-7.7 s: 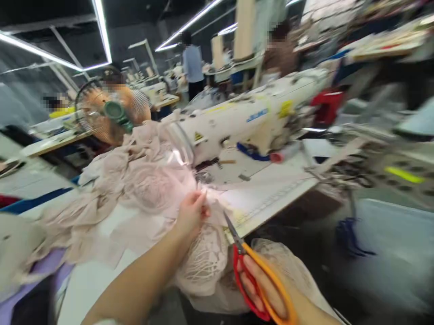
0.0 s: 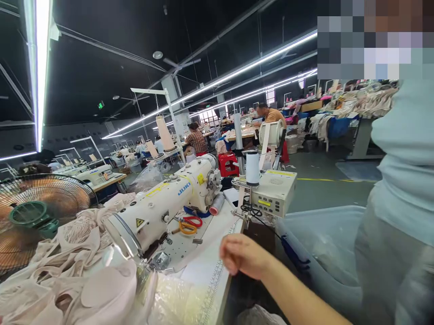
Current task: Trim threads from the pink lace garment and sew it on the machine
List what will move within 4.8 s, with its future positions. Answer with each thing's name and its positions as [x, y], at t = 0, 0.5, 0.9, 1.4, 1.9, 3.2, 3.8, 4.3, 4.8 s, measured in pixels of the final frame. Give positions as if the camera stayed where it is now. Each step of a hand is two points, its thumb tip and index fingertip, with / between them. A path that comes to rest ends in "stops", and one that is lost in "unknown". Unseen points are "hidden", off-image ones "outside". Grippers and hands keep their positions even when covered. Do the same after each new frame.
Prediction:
right hand: [224, 252]/[222, 265] outside outside [119, 312]/[128, 299] unknown

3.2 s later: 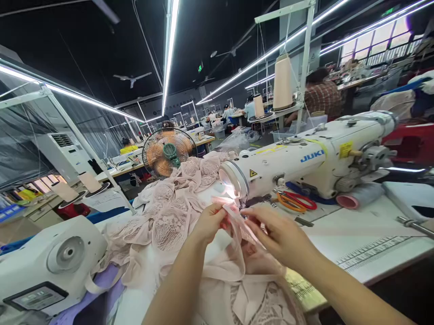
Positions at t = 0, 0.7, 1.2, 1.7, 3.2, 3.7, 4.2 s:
orange and red scissors: [294, 202] [294, 202] [294, 202] [294, 202] [294, 202] [288, 196] [302, 278]
pink lace garment: [241, 269] [249, 284] [251, 287] [251, 274] [254, 285] [253, 278] [256, 292]
left hand: [232, 208]/[230, 217] [243, 223]/[241, 224] [244, 215]/[244, 221] [241, 217]/[241, 215] [243, 216]/[241, 219] [242, 219]/[241, 220] [246, 224]/[245, 228]
right hand: [241, 223]/[232, 215] [237, 216]/[236, 220] [243, 214]/[241, 218] [252, 225]/[236, 216] [250, 233]/[233, 219] [282, 189]/[291, 199] [292, 282]/[299, 284]

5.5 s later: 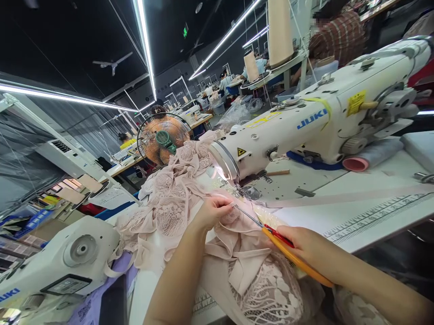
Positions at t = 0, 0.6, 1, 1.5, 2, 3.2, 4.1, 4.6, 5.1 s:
orange and red scissors: [281, 244] [280, 243] [274, 240] [273, 243] [274, 242] [273, 243] [270, 243] [426, 247] [322, 244]
left hand: [238, 208]/[236, 210] [236, 206]/[232, 213] [232, 206]/[230, 209] [234, 206]/[226, 214] [235, 206]/[228, 213] [234, 207]/[231, 211] [232, 203]/[229, 207] unknown
right hand: [265, 242]/[282, 250] [263, 242]/[284, 250] [261, 241]/[282, 247] [260, 241]/[274, 249] [261, 241]/[278, 248] [258, 241]/[276, 249] [258, 243]/[276, 250] [383, 225]/[356, 235] [287, 243]/[312, 248]

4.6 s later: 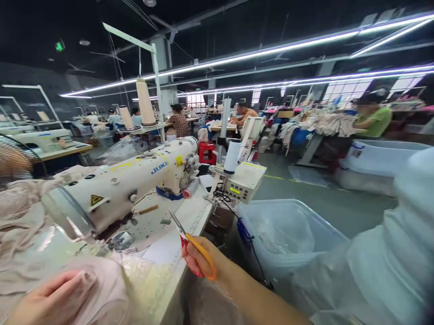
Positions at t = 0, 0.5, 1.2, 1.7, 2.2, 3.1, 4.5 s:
orange and red scissors: [194, 251] [161, 281] [127, 302] [132, 290] [132, 287] [131, 299] [132, 295]
right hand: [187, 241]/[184, 253] [144, 298]/[165, 286] [103, 302]/[119, 316] [106, 313]/[133, 300] [106, 311]/[133, 295] [105, 314]/[134, 301] [108, 310]/[135, 303]

